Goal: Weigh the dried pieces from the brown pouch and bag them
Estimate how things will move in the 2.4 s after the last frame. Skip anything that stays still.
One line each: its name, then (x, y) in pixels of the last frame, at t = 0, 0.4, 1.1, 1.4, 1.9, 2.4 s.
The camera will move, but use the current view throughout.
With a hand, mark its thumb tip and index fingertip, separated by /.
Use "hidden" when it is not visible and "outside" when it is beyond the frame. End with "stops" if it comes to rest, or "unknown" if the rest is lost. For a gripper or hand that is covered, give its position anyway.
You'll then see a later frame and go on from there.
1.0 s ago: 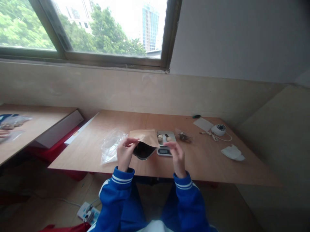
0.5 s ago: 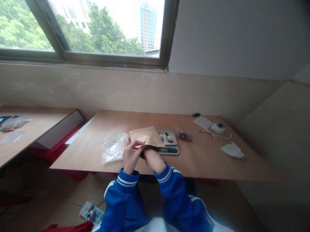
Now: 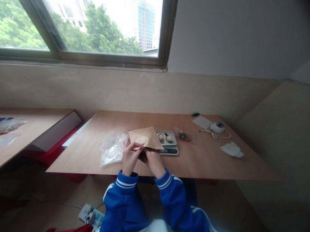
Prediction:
dried brown piece: hidden hidden hidden (155, 149) (171, 131) (169, 133)
left hand: (143, 147)/(143, 148) (142, 145)/(142, 146) (142, 145)/(142, 147) (139, 145)/(140, 147) (139, 147)/(140, 148) (138, 151)/(140, 151)
right hand: (145, 155)/(140, 146) (149, 156)/(141, 150) (150, 154)/(146, 153) (164, 151)/(162, 147) (172, 133)/(171, 132) (174, 135)/(172, 132)

